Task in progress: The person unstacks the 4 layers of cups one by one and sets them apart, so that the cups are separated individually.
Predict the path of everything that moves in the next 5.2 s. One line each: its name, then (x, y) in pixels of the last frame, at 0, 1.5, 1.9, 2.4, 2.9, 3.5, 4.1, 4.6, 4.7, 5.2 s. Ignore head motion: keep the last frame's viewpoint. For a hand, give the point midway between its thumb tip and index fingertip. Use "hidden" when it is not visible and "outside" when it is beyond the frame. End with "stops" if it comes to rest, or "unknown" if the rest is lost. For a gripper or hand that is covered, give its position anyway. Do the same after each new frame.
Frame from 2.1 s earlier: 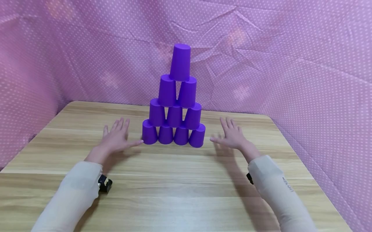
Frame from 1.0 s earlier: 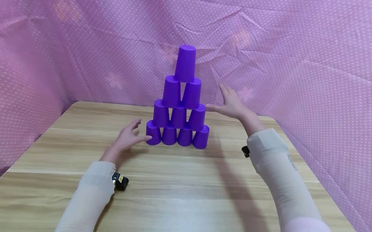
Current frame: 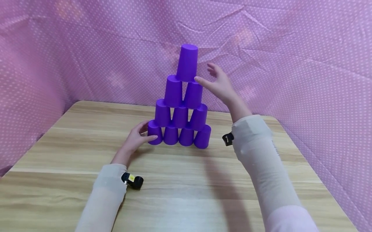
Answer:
purple plastic cup: (188, 63) (188, 63) (188, 63) (192, 59) (213, 58) (235, 72) (242, 96) (243, 113) (244, 114) (246, 120)
right hand: (200, 70) (187, 61) (185, 60) (191, 56) (212, 57) (233, 71) (240, 94) (242, 111) (242, 113) (245, 118)

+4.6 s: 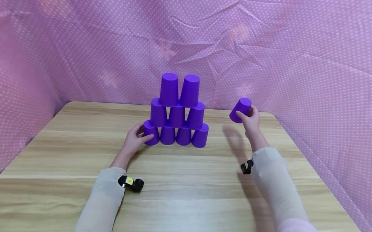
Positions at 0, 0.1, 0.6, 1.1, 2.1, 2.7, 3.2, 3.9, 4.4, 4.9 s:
purple plastic cup: (241, 110) (241, 111) (243, 117) (245, 118) (249, 119) (248, 120) (246, 119) stops
right hand: (239, 108) (239, 110) (242, 115) (246, 116) (251, 118) (249, 120) (247, 120) (248, 117) (250, 110) (253, 101)

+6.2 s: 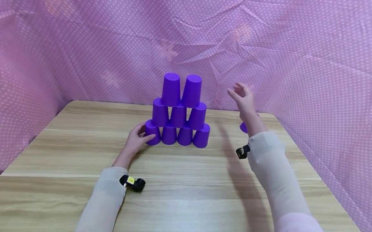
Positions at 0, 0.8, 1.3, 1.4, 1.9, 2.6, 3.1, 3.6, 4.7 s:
purple plastic cup: (192, 92) (192, 92) (192, 92) (192, 92) (192, 91) (191, 90) (197, 87) (212, 88) (233, 109)
right hand: (229, 87) (209, 89) (200, 86) (198, 86) (193, 82) (191, 82) (197, 79) (213, 80) (234, 102)

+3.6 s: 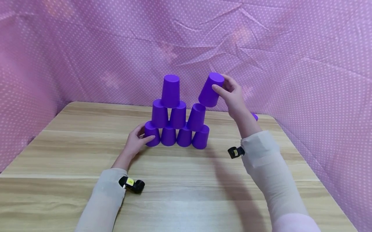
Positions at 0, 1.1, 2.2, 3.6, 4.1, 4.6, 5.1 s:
purple plastic cup: (212, 90) (233, 111) (229, 119) (227, 115) (225, 118) stops
right hand: (212, 81) (233, 104) (230, 113) (227, 109) (225, 112) stops

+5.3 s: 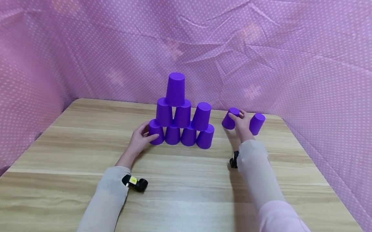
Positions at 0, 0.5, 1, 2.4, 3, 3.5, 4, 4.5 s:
right hand: (232, 112) (235, 105) (235, 97) (206, 79) (191, 78) (176, 80) (173, 82) (179, 78)

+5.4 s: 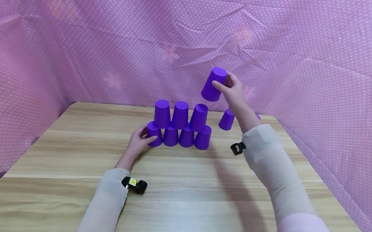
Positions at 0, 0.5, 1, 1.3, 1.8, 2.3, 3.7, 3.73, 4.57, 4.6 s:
purple plastic cup: (214, 84) (231, 92) (240, 106) (245, 116) (253, 125) (264, 131) (277, 131) (277, 131) (275, 133) (275, 133)
right hand: (214, 78) (231, 86) (239, 101) (244, 110) (252, 119) (263, 125) (277, 125) (277, 125) (275, 128) (275, 128)

